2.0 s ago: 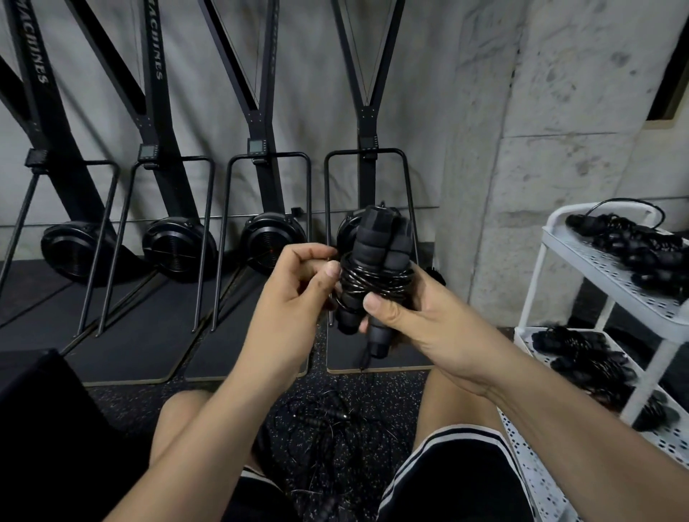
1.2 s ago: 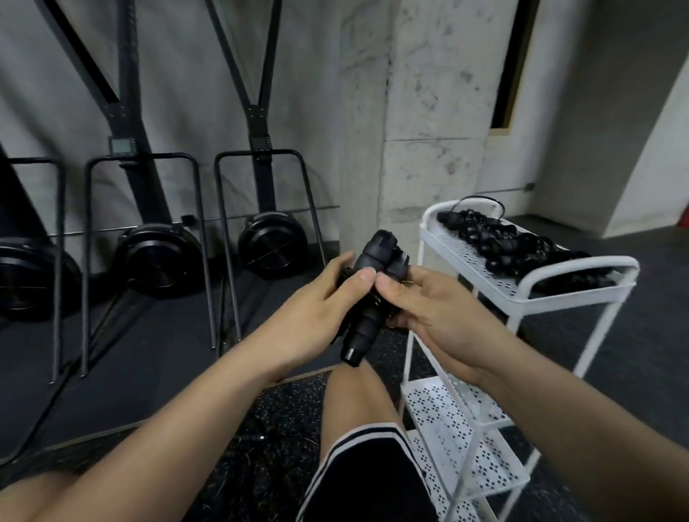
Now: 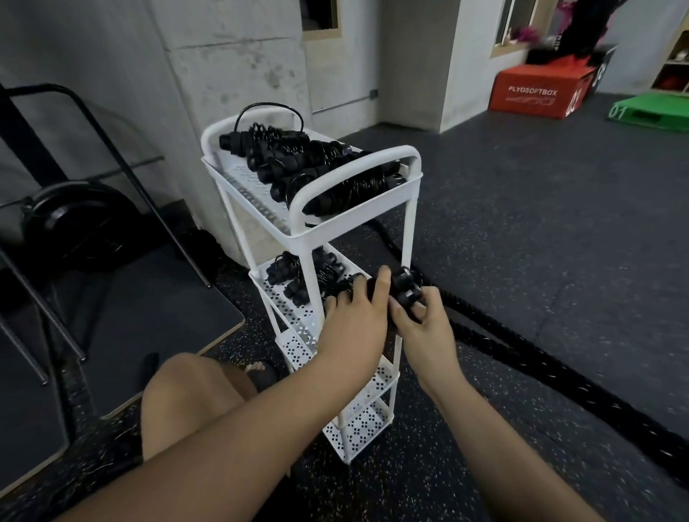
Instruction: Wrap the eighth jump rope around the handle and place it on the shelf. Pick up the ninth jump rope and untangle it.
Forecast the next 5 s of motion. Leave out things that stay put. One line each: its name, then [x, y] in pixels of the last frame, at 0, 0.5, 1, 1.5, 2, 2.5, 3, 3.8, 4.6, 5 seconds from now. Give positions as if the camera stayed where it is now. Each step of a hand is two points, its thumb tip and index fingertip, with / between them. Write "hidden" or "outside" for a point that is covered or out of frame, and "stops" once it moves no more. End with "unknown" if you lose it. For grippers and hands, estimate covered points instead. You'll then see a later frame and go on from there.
black jump rope with foam handles: [382, 286] [369, 297] [369, 306] [343, 330] [343, 330] hidden hidden hidden hidden hidden
black jump rope with foam handles: hidden hidden hidden hidden hidden hidden outside outside [66, 439] outside
left hand: [372, 318]/[381, 263] [365, 332]/[349, 296] [359, 335]/[358, 299] [336, 345]/[331, 334] [75, 389]/[81, 391] [81, 502]/[80, 511] outside outside [63, 483]/[61, 478] outside
right hand: [391, 300]/[401, 300] [388, 311]/[389, 302] [393, 321]/[379, 313] [344, 301]/[351, 303] [117, 403]/[109, 401] [85, 487]/[96, 488] outside outside [82, 409]/[86, 416] [11, 361]/[15, 373]

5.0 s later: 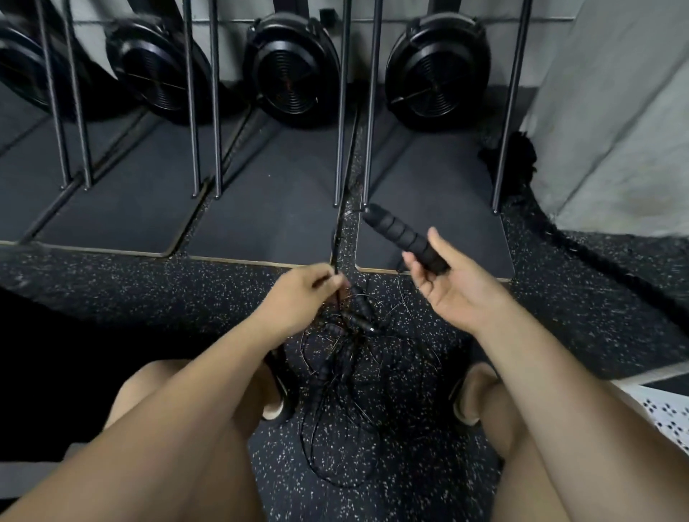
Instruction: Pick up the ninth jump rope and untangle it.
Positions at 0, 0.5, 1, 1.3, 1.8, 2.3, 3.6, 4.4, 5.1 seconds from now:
black jump rope with foam handles: [406, 239] [390, 283] [404, 272] [446, 248] [431, 272] [381, 281] [407, 289] [437, 253] [462, 244]
left hand: [341, 276]/[342, 292] [365, 233]/[374, 243] [342, 250]/[357, 244] [387, 337]/[400, 339] [387, 275]/[392, 287] [326, 219]/[337, 230] [380, 271]/[378, 287] [368, 283]/[390, 289] [410, 316]/[401, 321]
right hand: [427, 233]/[413, 242] [370, 300]/[365, 283] [382, 278]/[386, 274] [421, 238]/[427, 237] [412, 288]/[407, 265] [367, 306]/[372, 294] [393, 306]/[384, 287] [404, 251]/[417, 238] [437, 227]/[446, 224]

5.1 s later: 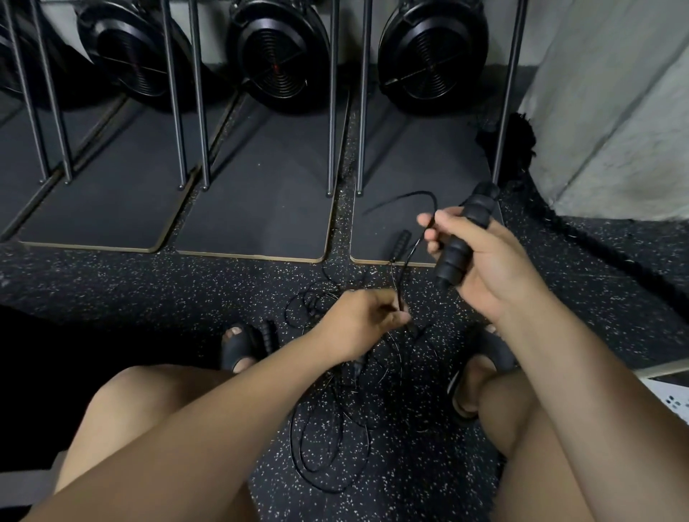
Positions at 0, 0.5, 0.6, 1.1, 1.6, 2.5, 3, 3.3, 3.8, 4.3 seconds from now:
black jump rope with foam handles: [463, 239] [402, 282] [395, 277] [431, 255] [459, 246] [406, 270] [471, 235] [452, 259] [389, 268] [458, 242]
left hand: [407, 315]/[397, 321] [354, 234]/[357, 248] [341, 226]/[344, 239] [376, 284]/[390, 286] [396, 303]/[397, 313] [333, 241]/[350, 248] [407, 316]/[404, 317] [396, 287]/[394, 298] [343, 233]/[351, 241] [386, 308]/[404, 304]
right hand: [435, 221]/[444, 217] [377, 295]/[380, 280] [372, 300]/[381, 287] [395, 260]/[404, 242] [418, 243]/[433, 229] [372, 285]/[382, 267] [438, 223]/[450, 215] [413, 255]/[425, 242] [364, 294]/[374, 280] [421, 235]/[435, 222]

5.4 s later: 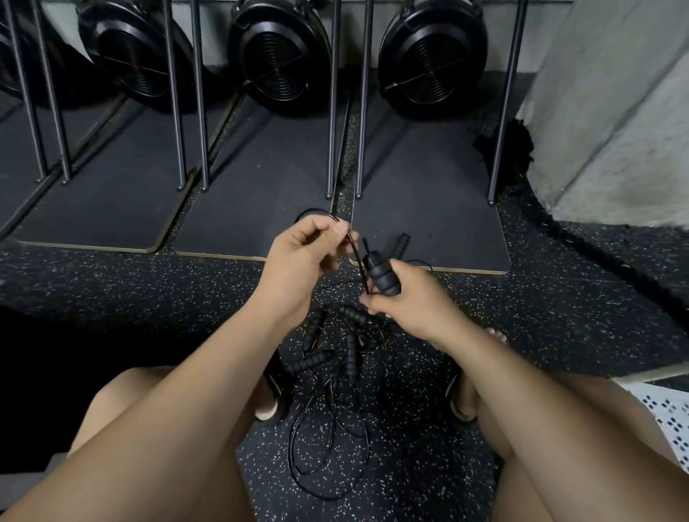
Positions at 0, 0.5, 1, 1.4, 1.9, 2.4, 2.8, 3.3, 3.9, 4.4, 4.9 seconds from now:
black jump rope with foam handles: [382, 276] [433, 261] [459, 249] [413, 285] [395, 274] [461, 250] [458, 258] [394, 288] [435, 262] [446, 263] [361, 303]
left hand: [344, 229]/[343, 234] [362, 282]/[387, 288] [396, 299]/[393, 311] [367, 243]/[377, 251] [336, 220]/[348, 244] [393, 298]/[402, 308] [387, 294]/[387, 304] [337, 219]/[350, 228] [377, 248]/[393, 285] [404, 285]/[404, 297] [325, 223]/[335, 221]
right hand: [361, 303]/[375, 289] [396, 263]/[403, 246] [418, 245]/[431, 232] [389, 298]/[381, 278] [372, 307]/[380, 288] [423, 240]/[437, 226] [422, 249]/[431, 239] [374, 300]/[369, 285] [398, 260]/[403, 241] [413, 255]/[421, 242] [346, 299]/[347, 284]

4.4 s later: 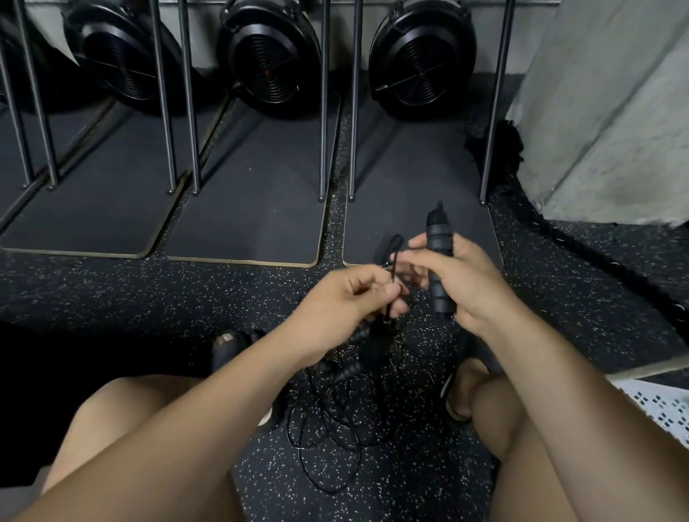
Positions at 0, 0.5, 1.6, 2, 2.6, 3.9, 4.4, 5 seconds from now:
black jump rope with foam handles: [437, 265] [353, 306] [380, 293] [376, 292] [366, 302] [387, 255] [393, 257] [407, 257]
left hand: [395, 287]/[396, 300] [315, 226]/[326, 224] [364, 272]/[362, 256] [361, 268]/[360, 254] [321, 216]/[319, 224] [353, 233]/[364, 271] [382, 302]/[384, 306] [387, 317]/[380, 327]
right hand: [404, 257]/[412, 244] [337, 303]/[338, 288] [390, 266]/[370, 254] [381, 267]/[369, 250] [366, 343]/[362, 310] [371, 298]/[369, 252] [389, 300]/[394, 250] [412, 297]/[402, 232]

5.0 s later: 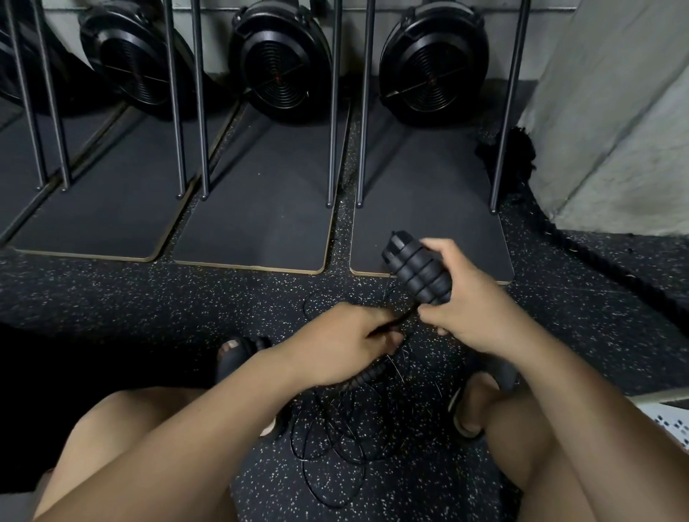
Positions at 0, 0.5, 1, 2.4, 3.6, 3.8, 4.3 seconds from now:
black jump rope with foam handles: [420, 273] [387, 358] [415, 304] [392, 347] [397, 346] [386, 385] [406, 258]
left hand: [398, 336]/[390, 346] [376, 305]/[372, 315] [388, 302]/[376, 324] [394, 309]/[367, 318] [402, 328]/[383, 331] [403, 329]/[383, 330] [382, 290]/[390, 320]
right hand: [424, 314]/[415, 248] [430, 412]/[380, 356] [418, 348]/[417, 307] [416, 392]/[389, 341] [416, 385]/[402, 329] [433, 425]/[378, 357] [412, 320]/[417, 274]

